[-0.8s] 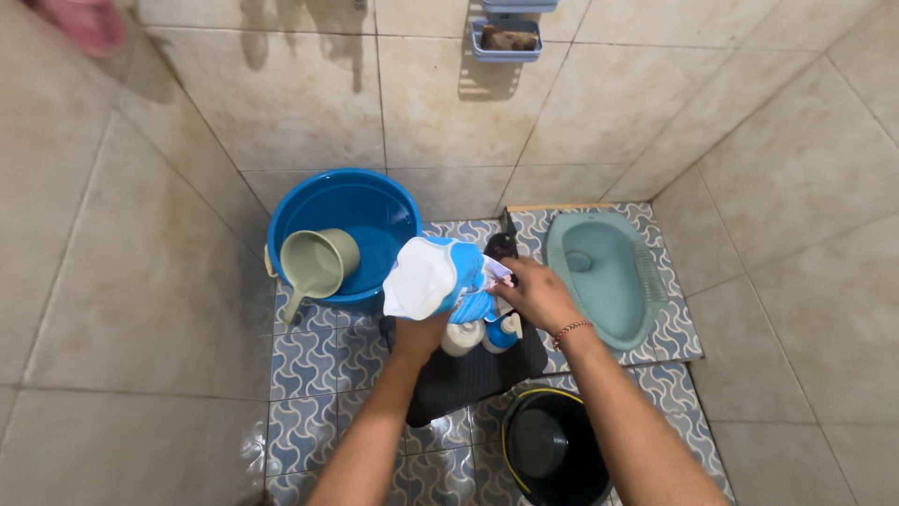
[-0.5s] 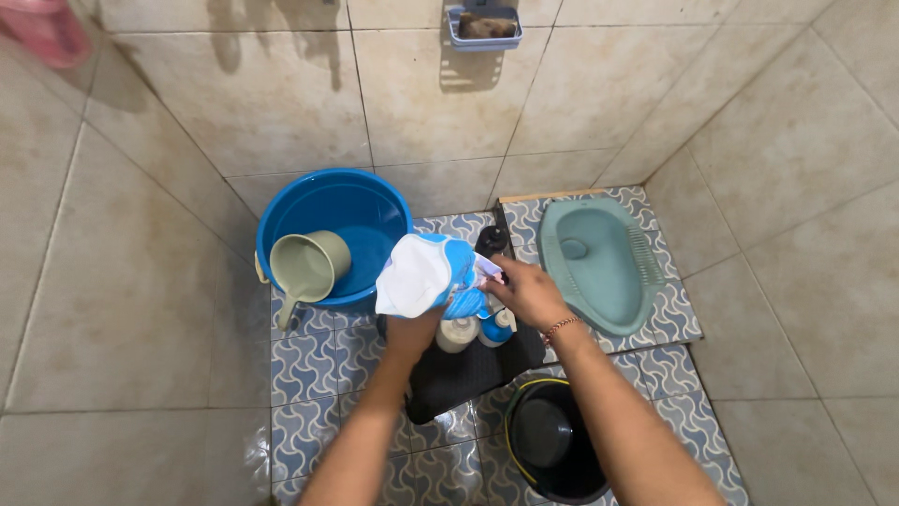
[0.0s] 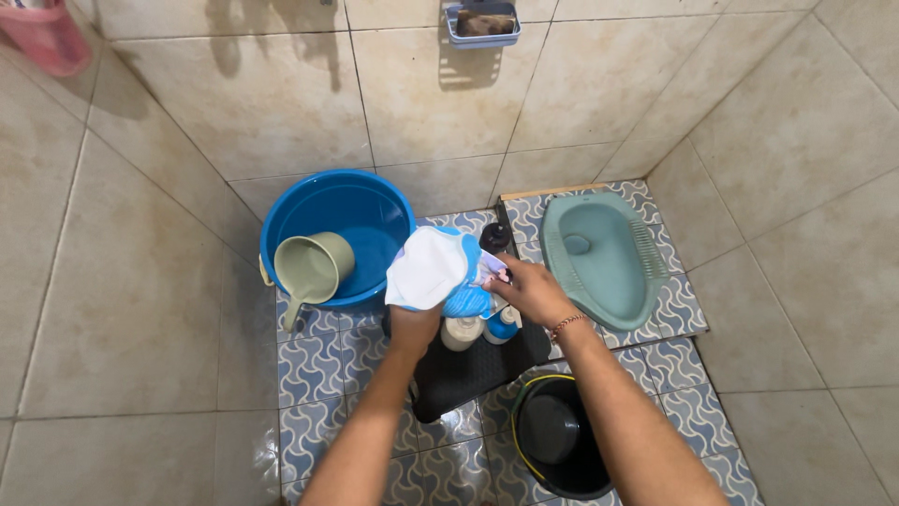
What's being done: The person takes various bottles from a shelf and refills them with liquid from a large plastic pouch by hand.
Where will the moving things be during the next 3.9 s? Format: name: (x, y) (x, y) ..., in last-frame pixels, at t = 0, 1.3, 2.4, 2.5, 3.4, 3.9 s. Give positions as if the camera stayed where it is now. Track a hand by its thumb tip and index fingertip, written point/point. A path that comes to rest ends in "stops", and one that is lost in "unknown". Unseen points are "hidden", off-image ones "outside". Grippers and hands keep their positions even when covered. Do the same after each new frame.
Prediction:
blue and white plastic refill pouch: (441, 274) (453, 273) (449, 263) (433, 252) (370, 236) (488, 274)
left hand: (449, 286)/(428, 259) (458, 281)/(441, 259) (459, 281)/(434, 247) (444, 267)/(429, 246) (346, 302)/(442, 331) unknown
right hand: (485, 287)/(491, 259) (484, 293)/(486, 279) (480, 294)/(489, 273) (479, 287)/(495, 262) (428, 95)/(445, 137) outside

